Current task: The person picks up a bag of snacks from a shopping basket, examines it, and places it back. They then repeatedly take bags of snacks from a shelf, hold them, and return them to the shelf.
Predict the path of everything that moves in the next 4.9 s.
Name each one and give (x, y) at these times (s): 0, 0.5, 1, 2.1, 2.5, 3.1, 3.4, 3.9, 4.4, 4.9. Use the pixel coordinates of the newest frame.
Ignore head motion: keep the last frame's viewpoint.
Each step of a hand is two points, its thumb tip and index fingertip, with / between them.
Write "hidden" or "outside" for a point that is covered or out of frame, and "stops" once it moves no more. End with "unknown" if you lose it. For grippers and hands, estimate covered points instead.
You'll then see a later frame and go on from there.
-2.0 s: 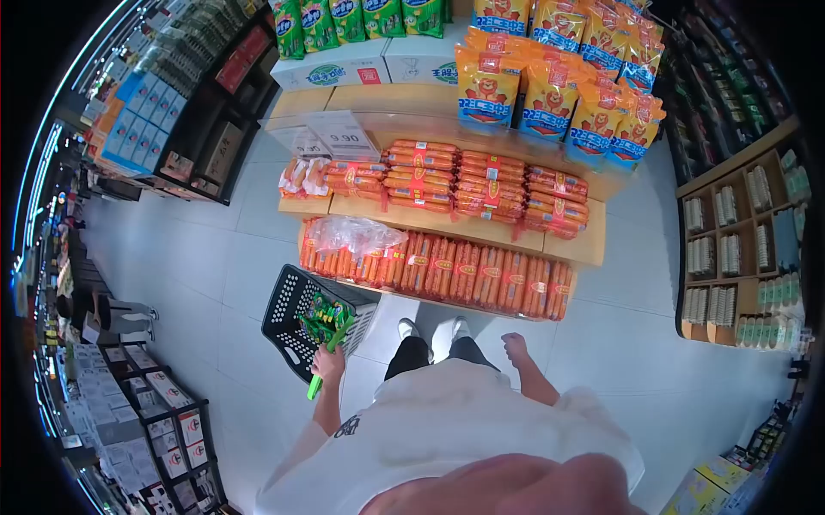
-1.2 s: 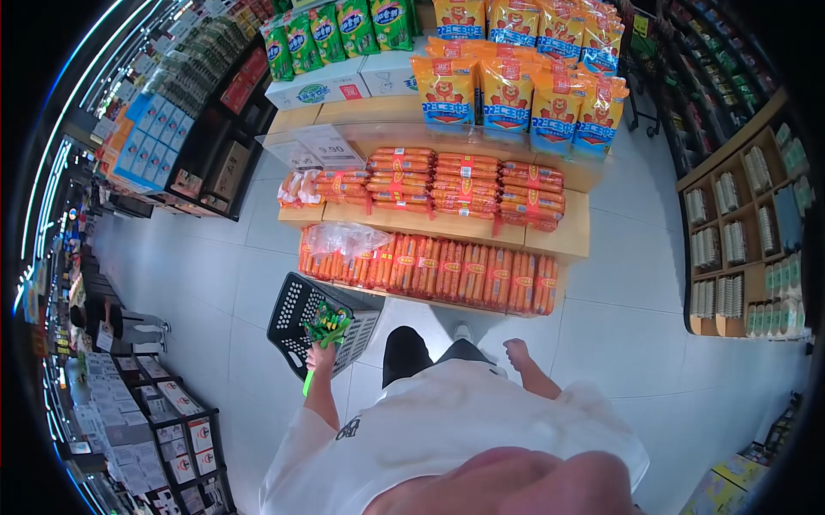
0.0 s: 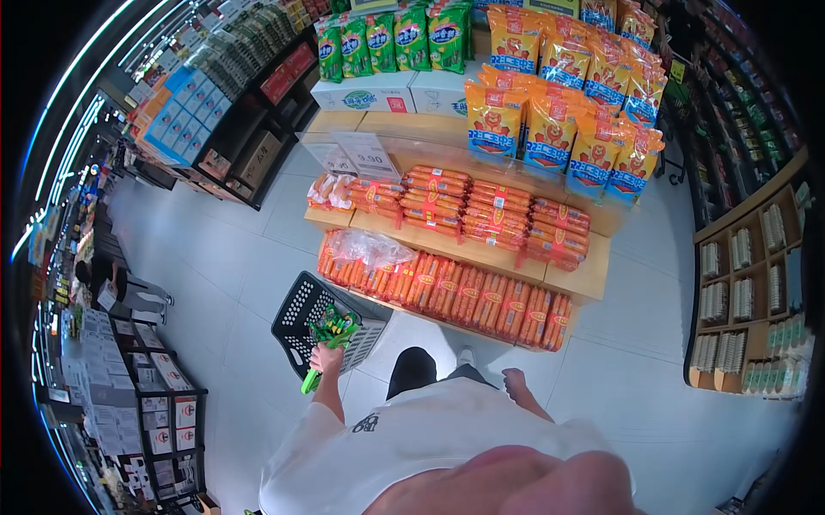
black shopping basket with green handle: (329, 324) (329, 323) (328, 323) (329, 326) (329, 327) (327, 325) (326, 325) (306, 327) (291, 328) (293, 324)
left hand: (342, 348)/(325, 344) (342, 349)/(326, 344) (341, 346)/(325, 343) (338, 347)/(325, 344) (337, 344)/(324, 342) (338, 345)/(324, 343) (338, 345)/(324, 343) (338, 347)/(322, 338) (297, 343)/(296, 341) (324, 339)/(329, 339)
right hand: (503, 372)/(500, 373) (501, 372)/(499, 373) (501, 374)/(499, 375) (505, 372)/(503, 374) (503, 367)/(501, 368) (499, 368)/(497, 370) (488, 369)/(487, 369) (453, 371)/(457, 368) (311, 338)/(308, 336) (319, 341)/(316, 340)

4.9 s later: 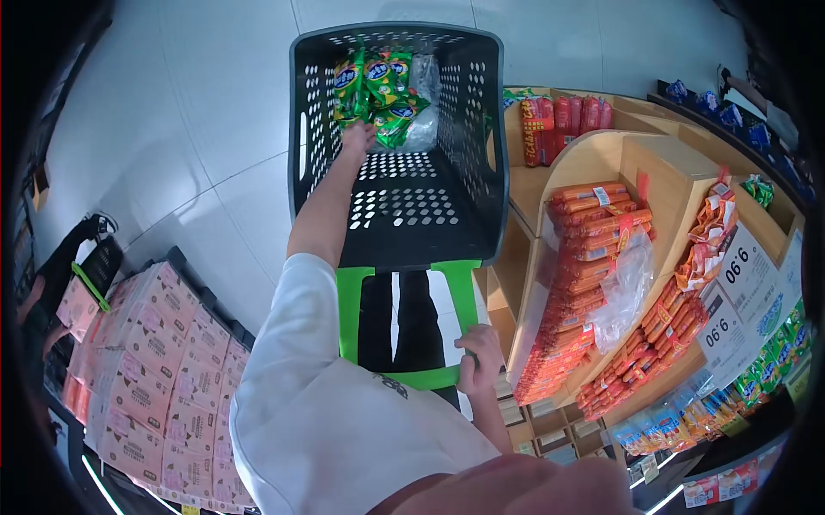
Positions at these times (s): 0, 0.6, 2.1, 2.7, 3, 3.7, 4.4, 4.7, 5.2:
green snack bag: (349, 90) (350, 90) (489, 340) (552, 387) (640, 486) (636, 510) outside outside outside
left hand: (361, 121)/(365, 121) (347, 109)/(355, 108) (460, 501)/(465, 473) outside outside outside outside outside outside
right hand: (466, 355)/(462, 344) (465, 349)/(462, 339) (528, 413)/(518, 380) (599, 488)/(558, 491) unknown

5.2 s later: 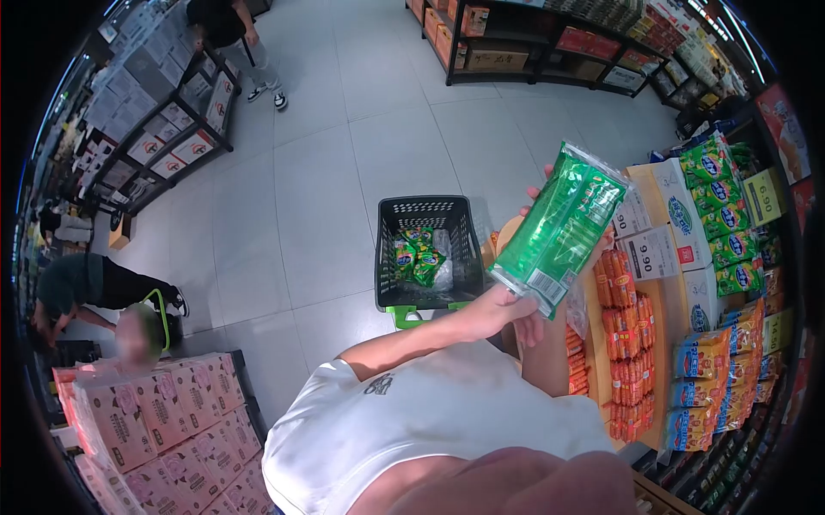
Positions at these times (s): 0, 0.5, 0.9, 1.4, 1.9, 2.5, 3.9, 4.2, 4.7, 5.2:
green snack bag: (562, 229) (532, 229) (513, 246) (552, 275) (574, 285) (589, 297) (740, 267) (724, 228) stops
left hand: (537, 299)/(538, 323) (507, 254)/(519, 227) (512, 265)/(513, 246) (549, 291)/(552, 267) (572, 301)/(576, 274) (579, 315)/(581, 289) (568, 295)/(570, 290) (563, 296)/(563, 292) (549, 296)/(553, 293) (522, 285)/(522, 282)
right hand: (610, 235)/(569, 168) (523, 233)/(555, 193) (538, 242)/(549, 215) (570, 275)/(573, 258) (574, 298)/(585, 282) (585, 311)/(596, 298) (738, 261)/(743, 268) (723, 230)/(729, 237) (711, 233)/(721, 241) (719, 237)/(726, 241)

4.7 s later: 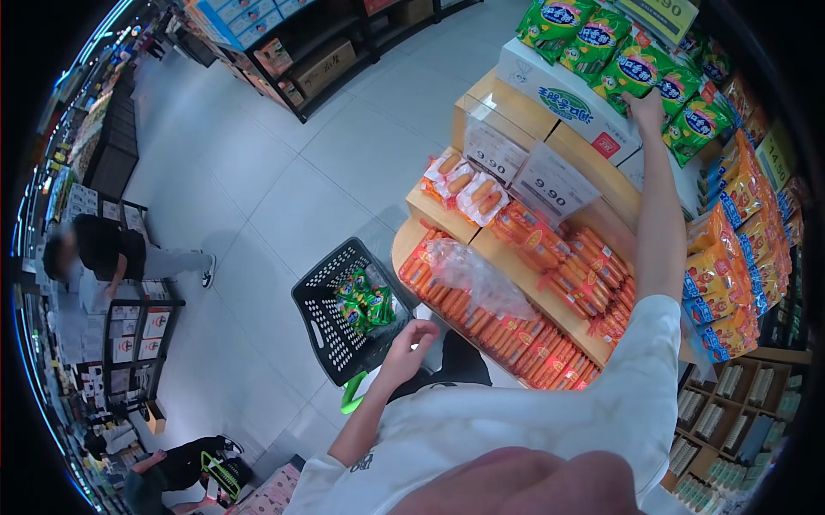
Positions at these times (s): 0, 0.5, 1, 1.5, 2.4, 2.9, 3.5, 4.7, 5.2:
green snack bag: hidden hidden (376, 305) (376, 305) (356, 290) (288, 329) (422, 340) (666, 101) (663, 95)
left hand: (429, 338)/(434, 329) (396, 341)/(398, 335) (345, 352)/(346, 347) (314, 369)/(317, 365) (318, 363)/(323, 362) (277, 343)/(284, 330) (407, 364)/(404, 326) (437, 334)/(442, 321) (394, 351)/(394, 339)
right hand: (623, 93)/(643, 93) (633, 97)/(646, 95) (358, 329)/(355, 326) (361, 312)/(364, 311) (350, 288)/(350, 291) (313, 368)/(314, 368) (429, 368)/(438, 332) (670, 115)/(688, 120) (365, 320)/(361, 314)

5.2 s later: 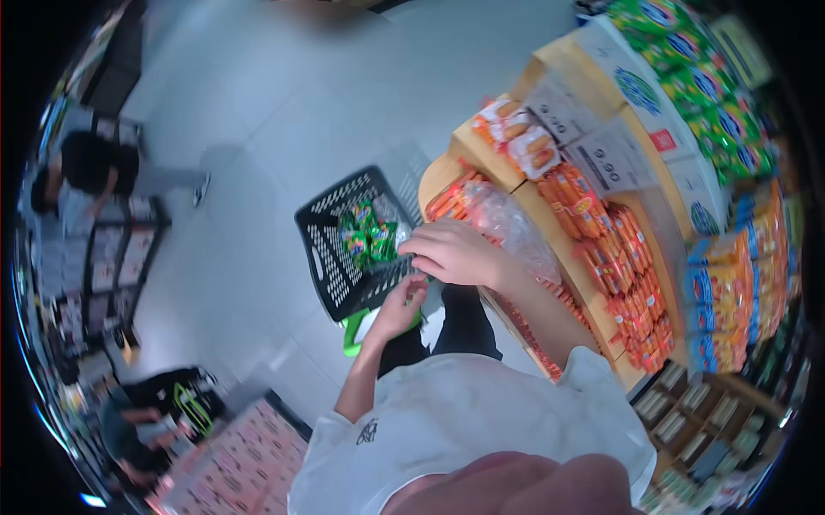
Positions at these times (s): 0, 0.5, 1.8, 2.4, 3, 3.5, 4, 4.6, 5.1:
green snack bag: (351, 249) (351, 249) (291, 291) (397, 272) (755, 201) (738, 163) stops
left hand: (424, 293)/(424, 279) (324, 320)/(322, 312) (312, 326)/(287, 312) (410, 288)/(398, 242) (552, 297)/(568, 269) (502, 293)/(506, 279) (482, 291)/(487, 277) (402, 289)/(404, 274) (344, 277)/(345, 275)
right hand: (419, 255)/(415, 246) (371, 275)/(372, 270) (321, 310)/(314, 301) (454, 307)/(470, 255) (732, 208)/(738, 210) (731, 174)/(736, 177) (721, 178)/(730, 182) (434, 229)/(431, 224) (386, 323)/(382, 320)

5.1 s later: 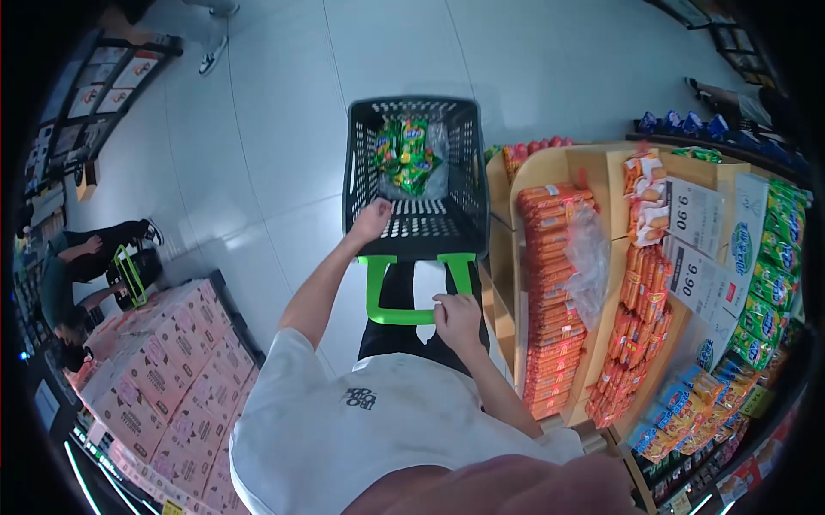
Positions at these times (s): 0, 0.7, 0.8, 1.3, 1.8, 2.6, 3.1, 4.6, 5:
black shopping basket with green handle: (415, 178) (422, 173) (422, 170) (426, 166) (433, 166) (434, 236) stops
green snack bag: (387, 145) (387, 145) (387, 145) (387, 141) (389, 145) (461, 204) (582, 388) (660, 380) (653, 370)
left hand: (388, 211)/(388, 208) (401, 163)/(398, 158) (397, 159)/(394, 153) (385, 154)/(387, 150) (382, 165)/(382, 165) (441, 218)/(452, 206) (652, 503)/(674, 462) (584, 442)/(608, 390) (587, 424)/(616, 382)
right hand: (441, 307)/(438, 301) (442, 306)/(443, 297) (442, 306)/(444, 297) (442, 304)/(444, 295) (449, 306)/(446, 297) (448, 301)/(451, 287) (536, 415)/(570, 359) (619, 454)/(646, 402) (644, 422)/(676, 381)

